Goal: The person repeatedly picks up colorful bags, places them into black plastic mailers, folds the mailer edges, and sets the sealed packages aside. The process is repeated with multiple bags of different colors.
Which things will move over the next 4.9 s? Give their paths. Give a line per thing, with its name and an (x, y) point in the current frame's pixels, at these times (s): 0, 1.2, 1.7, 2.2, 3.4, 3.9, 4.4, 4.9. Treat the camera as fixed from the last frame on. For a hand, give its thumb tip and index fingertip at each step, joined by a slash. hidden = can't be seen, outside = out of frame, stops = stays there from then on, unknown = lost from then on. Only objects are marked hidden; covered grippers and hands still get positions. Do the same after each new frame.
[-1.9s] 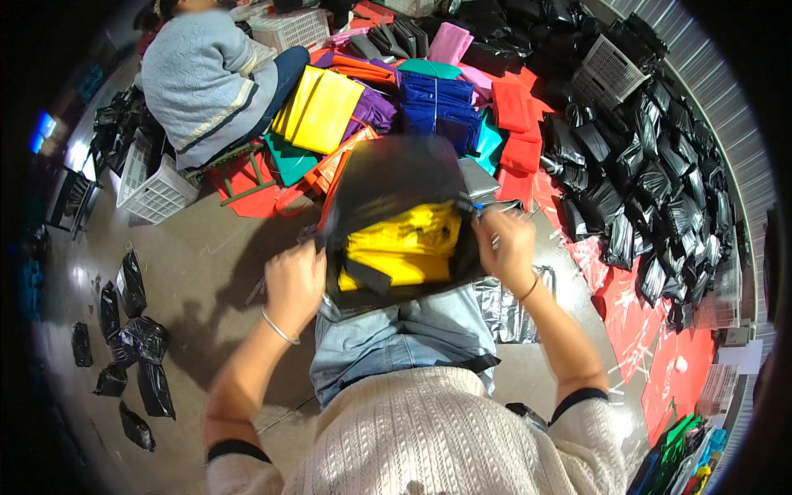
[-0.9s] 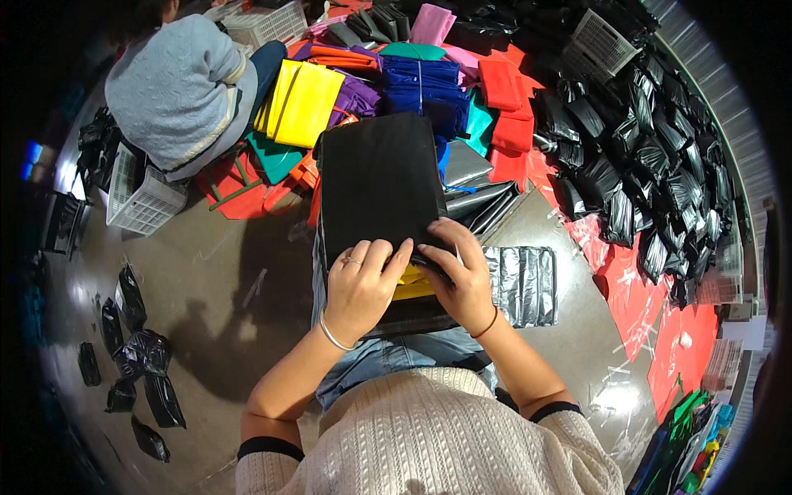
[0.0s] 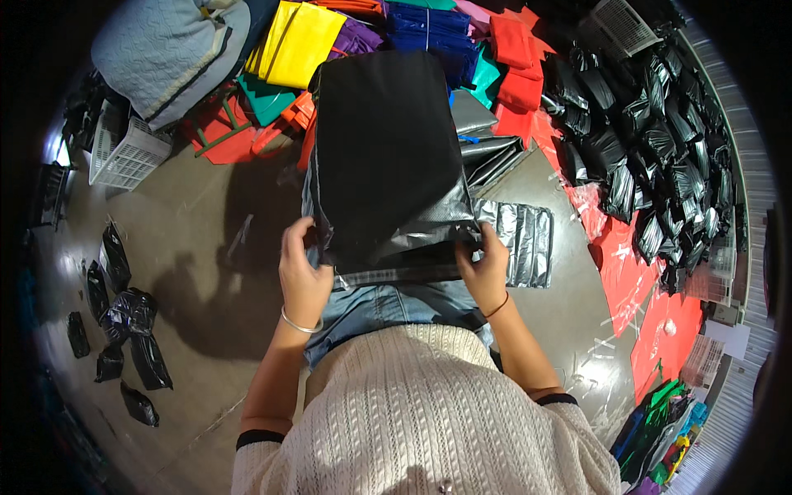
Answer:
folded yellow bags with black straps: hidden hidden hidden hidden (308, 228) (317, 216) (324, 209) hidden
translucent adhesive backing strip: (396, 273) (372, 283) (262, 311) (188, 319) hidden hidden hidden hidden
left hand: (321, 254)/(305, 224) (475, 274)/(459, 263) (206, 336)/(212, 339) (215, 281)/(216, 289) (282, 118)/(248, 102) (307, 220)/(306, 222) (312, 216)/(326, 214) (330, 211)/(340, 219)
right hand: (462, 247)/(472, 234) (476, 275)/(472, 266) (487, 265)/(484, 263) (513, 206)/(498, 208) (415, 274)/(354, 203) (373, 250)/(313, 228) (339, 230)/(334, 222) (337, 209)/(301, 200)

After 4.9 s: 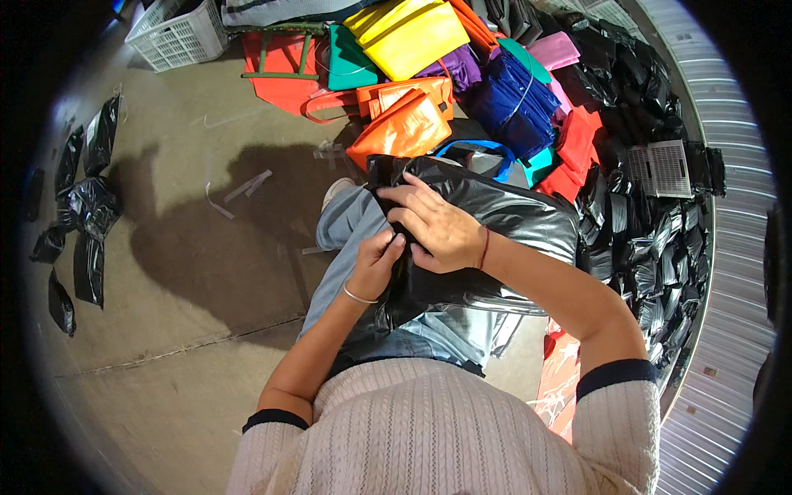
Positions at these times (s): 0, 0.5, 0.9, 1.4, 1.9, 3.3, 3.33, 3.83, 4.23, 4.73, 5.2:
left hand: (402, 237)/(403, 248) (427, 246)/(420, 247) (382, 211)/(382, 220) (373, 191)/(360, 180) (388, 188)/(387, 178) (424, 165)/(431, 134) (425, 164)/(432, 135) (467, 157)/(452, 156) (387, 197)/(384, 193) (423, 307)/(414, 308) (434, 336)/(449, 318)
right hand: (416, 243)/(392, 218) (426, 248)/(395, 230) (431, 256)/(411, 237) (428, 256)/(412, 238) (425, 254)/(411, 234) (408, 228)/(414, 198) (411, 226)/(418, 199) (430, 212)/(440, 202) (426, 197)/(431, 189) (421, 192)/(426, 186) (417, 195)/(429, 187)

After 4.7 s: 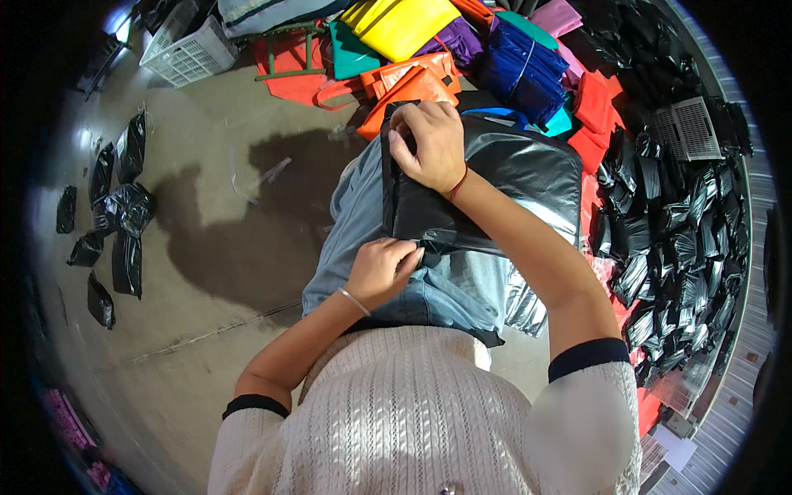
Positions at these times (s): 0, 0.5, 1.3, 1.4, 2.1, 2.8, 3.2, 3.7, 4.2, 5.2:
black plastic mailer: (485, 186) (496, 186) (494, 194) (493, 196) (533, 252) (445, 419) (448, 410) hidden hidden hidden
folded yellow bag: (412, 25) (412, 25) (412, 25) (412, 25) (412, 25) (412, 25) (412, 25) (412, 25) (412, 26) (473, 83)
left hand: (417, 256)/(410, 258) (416, 274)/(427, 250) (391, 103)/(405, 115) (385, 96)/(402, 113) (474, 184)/(467, 170) (499, 317)/(517, 302) (494, 274)/(507, 262) (447, 138)/(455, 134) (376, 51)/(346, 39) (363, 36)/(340, 35)
right hand: (393, 135)/(397, 128) (388, 137)/(399, 128) (556, 205)/(552, 197) (562, 211)/(545, 200) (535, 273)/(511, 255) (444, 428)/(442, 421) (432, 406)/(424, 401) (512, 293)/(528, 285) (534, 204)/(540, 187) (489, 90)/(497, 90)

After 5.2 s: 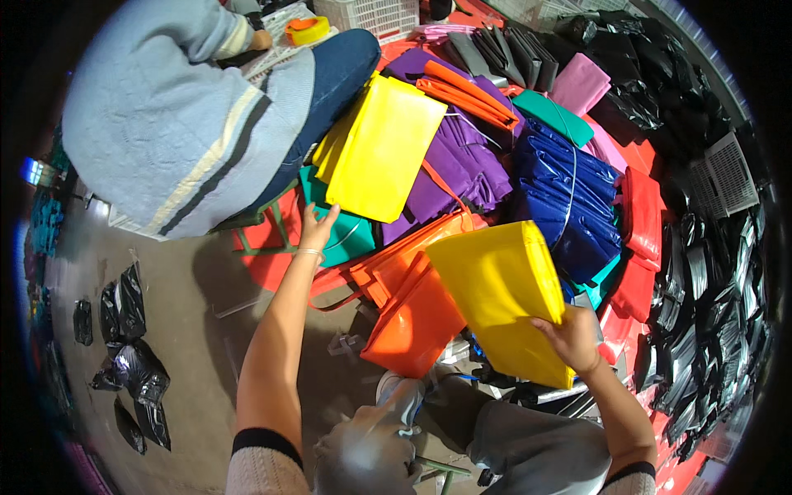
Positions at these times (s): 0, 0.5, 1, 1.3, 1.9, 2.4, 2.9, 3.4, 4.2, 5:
folded yellow bag: (507, 301) (588, 331) (719, 370) outside outside hidden hidden hidden hidden hidden
stack of folded yellow bags: (381, 148) (396, 148) hidden hidden outside outside outside outside outside outside
black plastic mailer: (556, 461) (556, 461) (556, 461) (556, 461) (556, 461) (556, 461) (550, 449) (558, 456) (697, 468) (607, 422)
left hand: (342, 207)/(314, 199) (365, 184)/(346, 178) unknown
right hand: (531, 325)/(542, 316) (618, 356)/(621, 362) (698, 451)/(701, 440) outside outside/(492, 485) (500, 450)/(509, 438) (493, 436)/(505, 427) (567, 462)/(575, 460) (630, 489)/(658, 485) (625, 389)/(640, 375)

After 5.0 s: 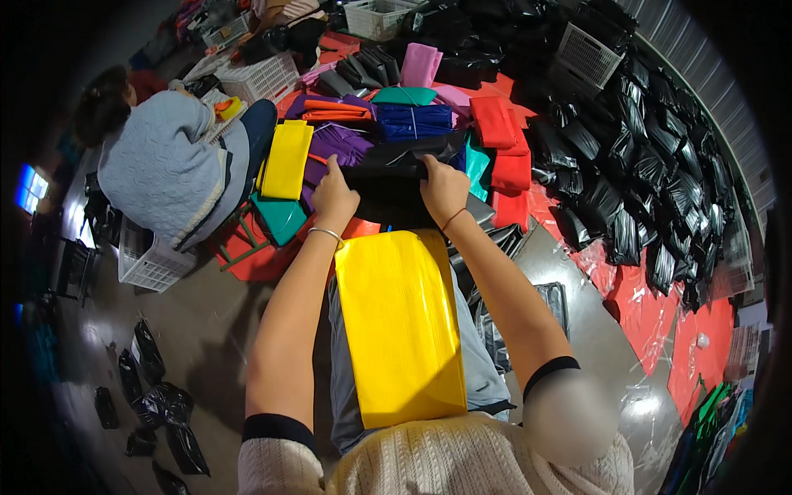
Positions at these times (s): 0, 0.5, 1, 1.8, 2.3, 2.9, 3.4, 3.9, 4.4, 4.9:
stack of folded yellow bags: (401, 324) (401, 324) (401, 324) (401, 324) (401, 324) (401, 300) hidden hidden hidden hidden
black plastic mailer: (402, 179) (383, 194) (395, 218) (392, 226) (395, 305) (396, 272) (397, 304) (395, 316) (391, 322) (398, 311)
translucent adhesive backing strip: hidden hidden hidden hidden hidden hidden (403, 392) (403, 392) (427, 395) (499, 381)
left hand: (348, 192)/(332, 158) (329, 232)/(328, 212) (335, 239)/(341, 236) (342, 283)/(329, 263) (353, 394)/(345, 384) (306, 301)/(309, 281) (336, 385)/(327, 370) (343, 406)/(337, 412) (339, 413)/(336, 413) (335, 409)/(331, 409)
right hand: (426, 173)/(424, 160) (445, 205)/(443, 199) (453, 229)/(456, 221) (453, 261)/(454, 252) (476, 381)/(476, 373) (481, 298)/(488, 312) (479, 370)/(484, 365) (511, 370)/(511, 381) (347, 407)/(343, 402) (547, 396)/(549, 394)

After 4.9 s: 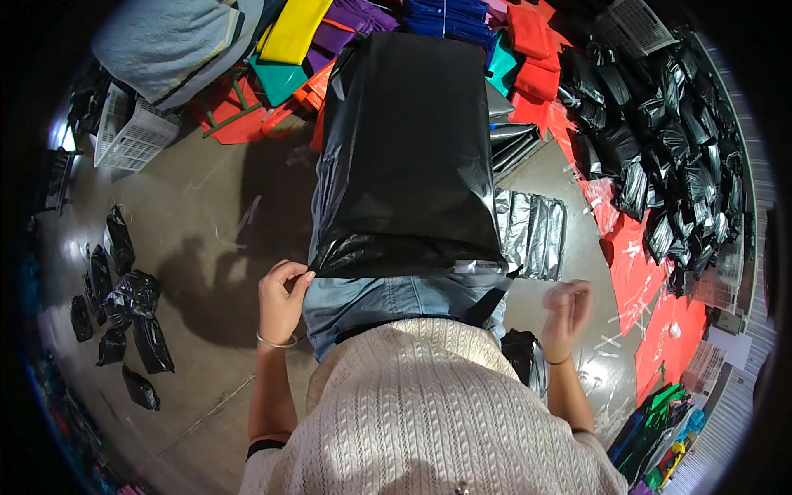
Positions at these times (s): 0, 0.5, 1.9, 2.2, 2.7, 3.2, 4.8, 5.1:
black plastic mailer: (406, 158) (425, 158) (425, 147) (430, 151) (419, 152) (425, 136) (437, 121) (433, 117)
left hand: (310, 275)/(305, 274) (409, 247)/(418, 209) (373, 247)/(398, 234) (362, 265)/(378, 264) (385, 220)/(415, 218) (330, 235)/(357, 223) (402, 221)/(404, 223) (405, 202)/(406, 200)
right hand: (560, 297)/(561, 297) (509, 273)/(492, 260) (479, 240)/(491, 234) (481, 243)/(491, 239) (483, 238)/(490, 239) (490, 215)/(490, 218) (504, 208)/(496, 213) (510, 197)/(492, 202)

